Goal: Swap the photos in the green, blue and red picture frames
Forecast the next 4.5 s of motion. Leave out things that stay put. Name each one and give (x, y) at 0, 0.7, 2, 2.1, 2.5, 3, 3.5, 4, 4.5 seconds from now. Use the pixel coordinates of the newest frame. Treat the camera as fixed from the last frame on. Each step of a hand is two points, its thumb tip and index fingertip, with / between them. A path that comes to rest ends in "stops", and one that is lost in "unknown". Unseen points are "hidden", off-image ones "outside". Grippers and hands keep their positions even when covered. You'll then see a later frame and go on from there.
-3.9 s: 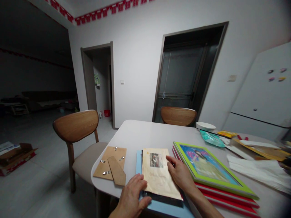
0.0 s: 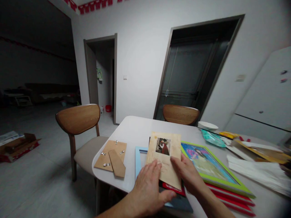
pink photo with cream backing sheet: (165, 160) (158, 170) (158, 169) (157, 169) (155, 170) (156, 172) (155, 174) (153, 174) (157, 173)
left hand: (173, 195)/(160, 164) (153, 202)/(145, 171) (152, 202)/(144, 171) (153, 202)/(145, 172) (155, 198)/(151, 183) (153, 198)/(150, 191) (149, 194)/(152, 181) (153, 214)/(151, 195) (107, 168)/(105, 160)
right hand: (170, 157)/(167, 149) (165, 169)/(159, 156) (165, 166)/(158, 158) (165, 166)/(159, 158) (160, 166)/(161, 161) (161, 170)/(164, 156) (148, 166)/(148, 161) (150, 170)/(148, 161) (113, 174)/(119, 163)

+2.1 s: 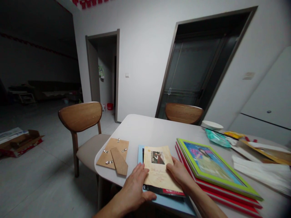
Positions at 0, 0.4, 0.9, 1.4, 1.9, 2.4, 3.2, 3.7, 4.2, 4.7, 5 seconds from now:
light blue picture frame: (163, 178) (163, 178) (163, 178) (163, 178) (163, 178) (163, 178) (163, 178) (159, 175) stops
brown backing board with stand: (114, 154) (114, 154) (114, 154) (114, 154) (114, 154) (115, 155) (154, 167) (159, 173) stops
pink photo with cream backing sheet: (161, 168) (158, 169) (159, 170) (158, 173) (156, 172) (160, 172) hidden hidden hidden hidden hidden
left hand: (156, 200)/(148, 171) (158, 197)/(154, 182) (156, 197)/(153, 190) (152, 192)/(155, 180) (156, 213)/(154, 194) (109, 165)/(107, 157) (148, 187)/(147, 167) (153, 191)/(153, 178) (159, 210)/(151, 177) (154, 211)/(150, 189) (154, 204)/(151, 184)
right hand: (168, 165)/(162, 156) (163, 165)/(164, 160) (164, 168)/(167, 154) (151, 164)/(151, 160) (152, 168)/(150, 159) (116, 172)/(121, 161) (169, 177)/(163, 171) (170, 192)/(164, 182) (169, 187)/(164, 178) (168, 173)/(164, 168) (169, 170)/(165, 169)

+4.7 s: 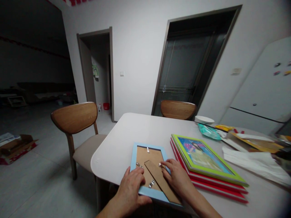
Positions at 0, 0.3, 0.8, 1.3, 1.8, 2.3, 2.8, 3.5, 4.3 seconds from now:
left hand: (151, 206)/(146, 185) (151, 200)/(147, 181) (150, 199)/(147, 173) (149, 199)/(147, 174) (149, 197)/(148, 173) (148, 192)/(146, 174) (148, 192)/(147, 175) (148, 194)/(144, 182) (149, 196)/(144, 181)
right hand: (164, 168)/(159, 164) (165, 165)/(160, 165) (167, 166)/(163, 167) (168, 167)/(163, 162) (155, 184)/(150, 186) (150, 179)/(148, 181) (153, 180)/(149, 183) (141, 159)/(139, 161) (150, 148)/(150, 150)

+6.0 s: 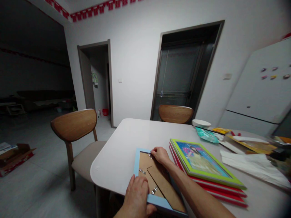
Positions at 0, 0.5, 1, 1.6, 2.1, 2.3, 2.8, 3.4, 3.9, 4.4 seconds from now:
light blue picture frame: (155, 179) (153, 179) (155, 180) (155, 181) (153, 181) (153, 181) (152, 177) (152, 180) (149, 177) (149, 178)
brown backing board with stand: (155, 177) (155, 177) (155, 177) (155, 177) (155, 177) (155, 177) (150, 175) (150, 178) (148, 176) (148, 175)
left hand: (154, 212)/(151, 192) (155, 210)/(151, 193) (155, 211)/(152, 194) (156, 211)/(153, 197) (152, 214)/(148, 198) (149, 213)/(146, 198) (147, 210)/(147, 200) (148, 202)/(140, 171) (146, 193)/(142, 172) (144, 192)/(142, 174)
right hand: (152, 152)/(152, 154) (150, 154)/(151, 154) (152, 152)/(152, 153) (150, 155)/(151, 155) (150, 153)/(151, 155) (155, 149)/(154, 150) (160, 160)/(155, 156) (164, 190)/(160, 165) (159, 188)/(155, 174) (143, 154)/(143, 156)

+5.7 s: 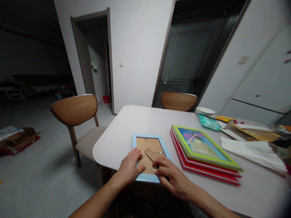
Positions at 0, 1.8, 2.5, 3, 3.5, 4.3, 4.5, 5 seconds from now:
light blue picture frame: (151, 157) (276, 127) (229, 144) (207, 144) (166, 124) (166, 117) stops
pink photo with cream backing sheet: hidden (251, 122) (222, 142) (205, 142) (164, 124) (162, 117) stops
green picture frame: (200, 145) (200, 145) (200, 145) (194, 154) (160, 135) (154, 123) stops
red picture frame: (205, 165) (205, 165) (205, 165) (200, 165) (161, 141) (159, 133) stops
red picture frame: (206, 173) (206, 173) (206, 173) (203, 170) (162, 144) (162, 135) stops
right hand: (160, 175)/(154, 179) (225, 137)/(217, 136) (224, 144)/(219, 142) (220, 151)/(211, 147) (174, 131)/(173, 130) (165, 108)/(170, 91) (165, 112)/(169, 95) (170, 111)/(164, 117)

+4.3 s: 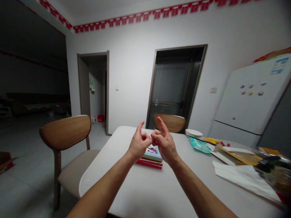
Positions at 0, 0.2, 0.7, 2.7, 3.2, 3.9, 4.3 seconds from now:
light blue picture frame: (152, 151) (152, 151) (152, 151) (163, 198) (154, 199) stops
brown backing board with stand: hidden hidden hidden (159, 193) (153, 196) (151, 198) (151, 198)
left hand: (149, 140)/(142, 124) (155, 145)/(144, 125) (147, 137)/(147, 140) (148, 186)/(144, 168) (133, 191)/(131, 171) (134, 197)/(131, 175) (134, 196)/(131, 176)
right hand: (154, 135)/(158, 120) (155, 139)/(158, 123) (160, 138)/(155, 144) unknown

